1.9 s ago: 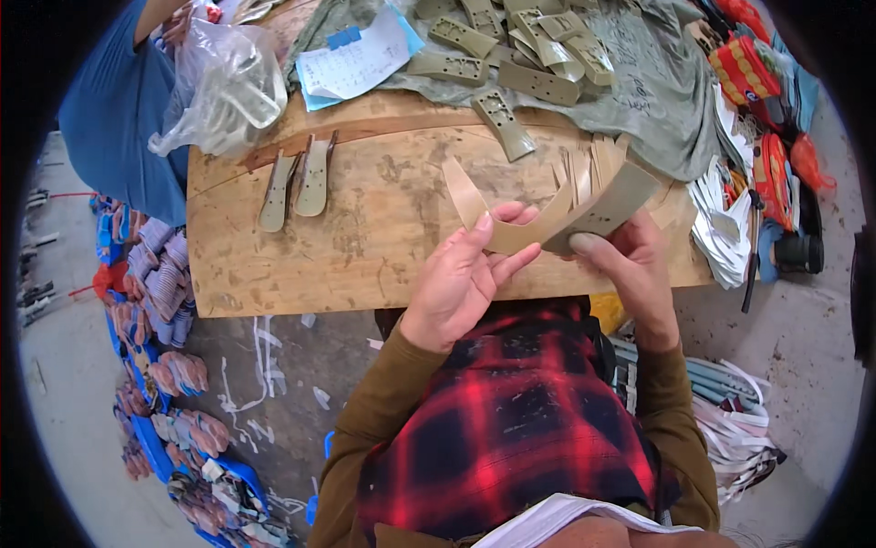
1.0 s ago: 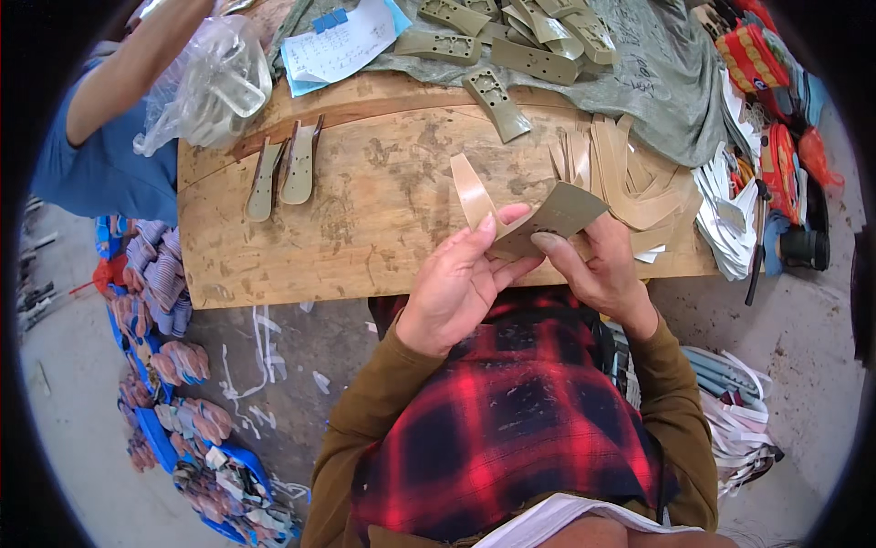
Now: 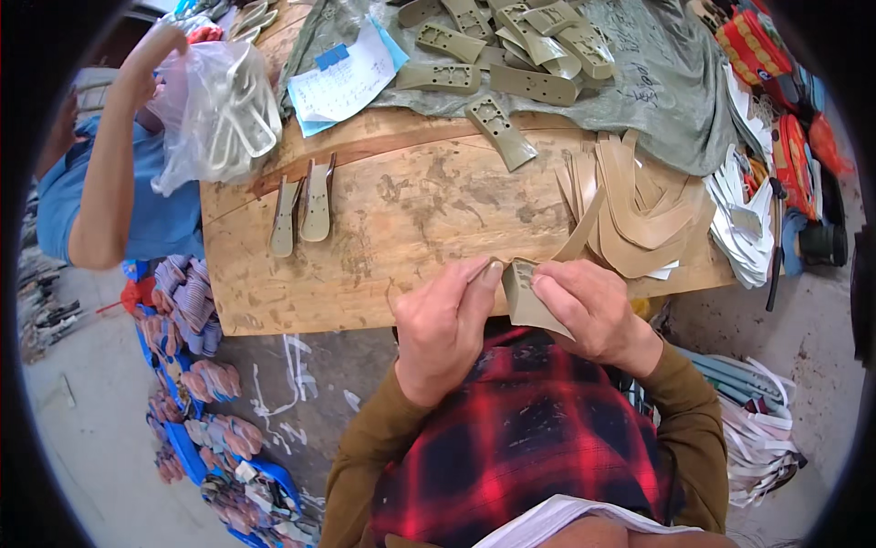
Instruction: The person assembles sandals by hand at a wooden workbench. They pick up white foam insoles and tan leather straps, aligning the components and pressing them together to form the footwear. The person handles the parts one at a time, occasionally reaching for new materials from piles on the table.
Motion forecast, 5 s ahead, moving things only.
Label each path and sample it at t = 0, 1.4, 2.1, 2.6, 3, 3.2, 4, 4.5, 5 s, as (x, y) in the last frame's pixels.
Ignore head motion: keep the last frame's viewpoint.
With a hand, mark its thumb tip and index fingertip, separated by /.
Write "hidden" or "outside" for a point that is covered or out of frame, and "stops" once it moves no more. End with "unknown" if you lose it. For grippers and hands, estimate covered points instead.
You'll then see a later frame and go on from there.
olive perforated plastic shank: (531, 297) (513, 284) (533, 259) (572, 258) (505, 280) (490, 277) (518, 285) (520, 265) (516, 283)
tan U-shaped leather strip: (527, 264) (492, 286) (511, 261) (536, 294) (499, 284) (506, 248) (529, 255) (526, 254) (516, 305)
left hand: (489, 272)/(488, 262) (505, 239)/(508, 252) (512, 272)/(511, 256) (500, 279)/(494, 231) (516, 295)/(515, 260) (480, 271)/(479, 255) (506, 290)/(493, 270) (500, 270)/(494, 253) (527, 297)/(525, 260)
right hand: (544, 301)/(537, 283) (520, 306)/(511, 275) (525, 287)/(519, 244) (558, 276)/(578, 201) (512, 301)/(489, 248) (565, 256)/(544, 230) (532, 256)/(516, 244) (578, 250)/(541, 235) (532, 240)/(528, 254)

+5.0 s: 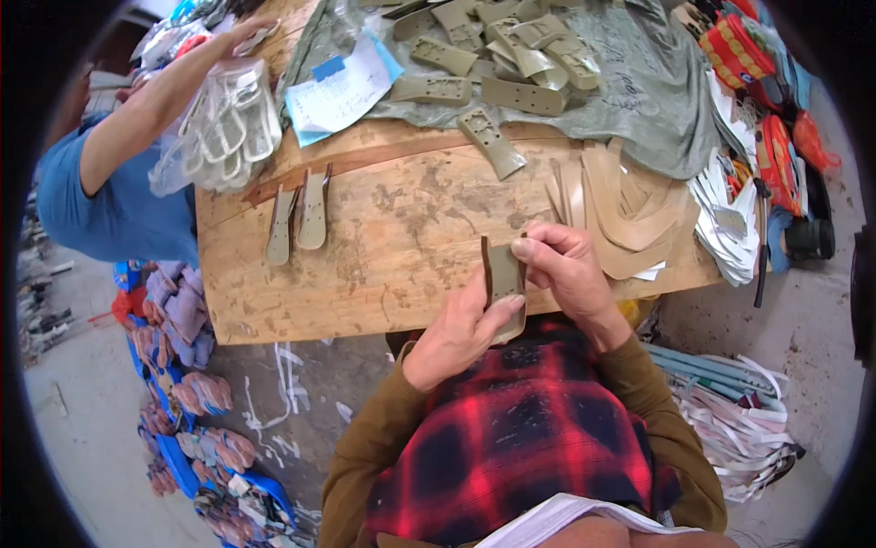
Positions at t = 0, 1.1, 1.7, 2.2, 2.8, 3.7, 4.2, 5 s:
olive perforated plastic shank: (505, 288) (324, 218) stops
tan U-shaped leather strip: (505, 310) (324, 233) stops
olive perforated plastic shank: (491, 144) (491, 144) (491, 144) (465, 118) (466, 219) (548, 233) (531, 247) (513, 290)
tan U-shaped leather strip: hidden (612, 225) (449, 261) (433, 259) (390, 252) (485, 261) (480, 266) (510, 260)
left hand: (516, 300)/(512, 265) (575, 269)/(585, 259) (432, 255)/(450, 246) (398, 262)/(418, 243) (362, 254)/(376, 225) (461, 240)/(496, 225) (466, 251)/(502, 234) (471, 271)/(467, 266)
right hand: (518, 245)/(515, 258) (645, 219)/(650, 218) (498, 201)/(507, 178) (461, 140)/(478, 104) (484, 211)/(483, 166) (533, 255)/(531, 227) (520, 266)/(511, 232) (526, 290)/(521, 275)

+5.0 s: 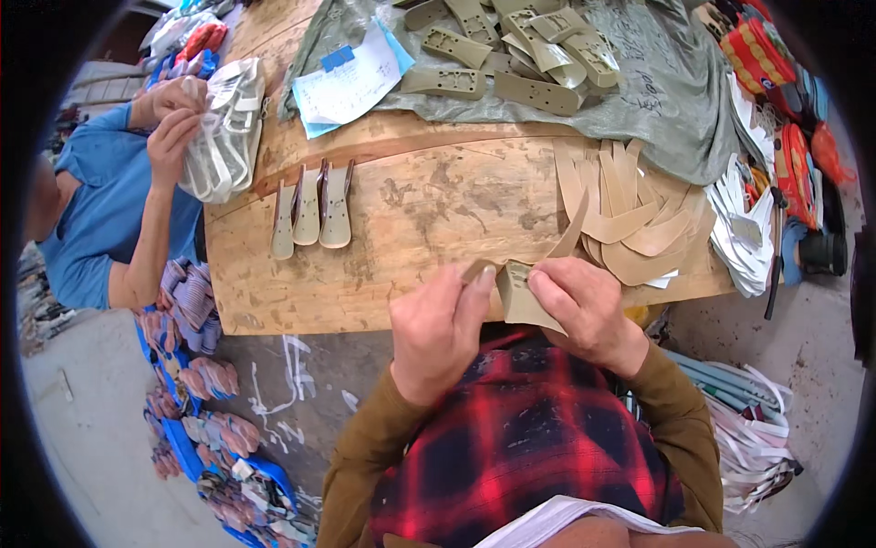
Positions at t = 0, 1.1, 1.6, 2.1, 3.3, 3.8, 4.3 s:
olive perforated plastic shank: (526, 296) (517, 268) (508, 277) (489, 297) (465, 238) (486, 277) (518, 258)
tan U-shaped leather strip: (524, 264) (498, 281) (481, 304) (475, 332) (465, 199) (506, 236) (524, 241)
left hand: (483, 274)/(480, 269) (492, 274)/(505, 257) (461, 237)/(496, 239) (499, 241)/(484, 261) (463, 245)/(456, 212) (479, 269)/(472, 259) (510, 262)/(497, 248)
right hand: (539, 295)/(535, 281) (512, 302)/(503, 256) (507, 299)/(499, 275) (496, 313)/(493, 282) (528, 242)/(516, 197) (515, 235)/(503, 226) (548, 237)/(521, 228)

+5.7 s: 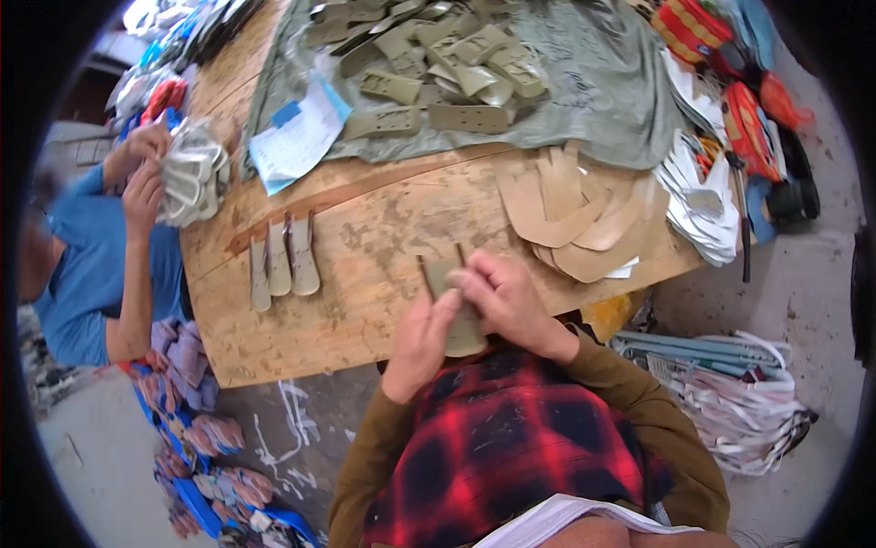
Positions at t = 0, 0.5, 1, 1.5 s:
olive perforated plastic shank: (453, 306) (382, 223) stops
tan U-shaped leather strip: (458, 329) (360, 230) stops
tan U-shaped leather strip: (547, 232) (547, 240) (456, 268) (407, 306)
olive perforated plastic shank: (382, 122) (382, 122) (382, 122) (409, 97)
left hand: (459, 301)/(458, 288) (434, 266)/(434, 251) (423, 246)/(442, 243) (373, 297)/(396, 274)
right hand: (460, 278)/(469, 286) (552, 232)/(561, 222) (463, 205)/(468, 193) (409, 119)/(417, 98)

